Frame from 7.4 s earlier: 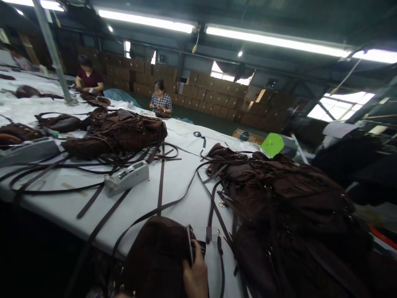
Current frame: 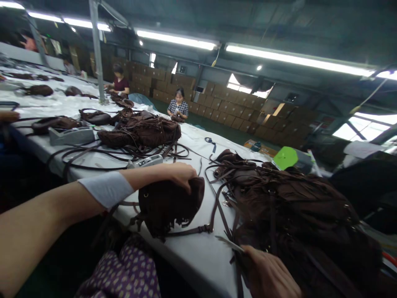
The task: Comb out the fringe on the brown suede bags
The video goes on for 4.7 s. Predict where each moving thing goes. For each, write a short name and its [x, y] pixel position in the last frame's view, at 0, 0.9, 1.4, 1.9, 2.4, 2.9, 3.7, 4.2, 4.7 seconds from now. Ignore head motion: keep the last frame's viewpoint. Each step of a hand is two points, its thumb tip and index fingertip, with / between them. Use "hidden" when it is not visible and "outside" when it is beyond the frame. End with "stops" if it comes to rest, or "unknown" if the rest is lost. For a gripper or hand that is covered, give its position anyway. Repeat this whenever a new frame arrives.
brown suede fringed bag: [171, 203] [175, 201] [188, 203] [189, 188] [177, 209] [172, 211] [193, 211] [195, 185] [193, 208]
small metal comb: hidden [184, 242] [200, 245] [221, 249] [214, 254] [203, 245] hidden hidden hidden
left hand: [189, 191]/[190, 185] [203, 180]/[196, 176] [215, 187]/[209, 182] [219, 160]/[209, 158] [209, 178]/[198, 176] [198, 170]/[187, 174] [219, 179]/[208, 182] [222, 151]/[209, 155] [222, 175]/[209, 177]

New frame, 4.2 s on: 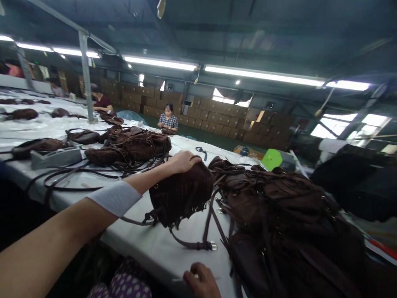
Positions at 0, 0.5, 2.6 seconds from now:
brown suede fringed bag: [182, 193] [180, 216] [186, 258]
left hand: [202, 157]/[193, 162] [205, 179]/[194, 183] [192, 220]/[183, 212]

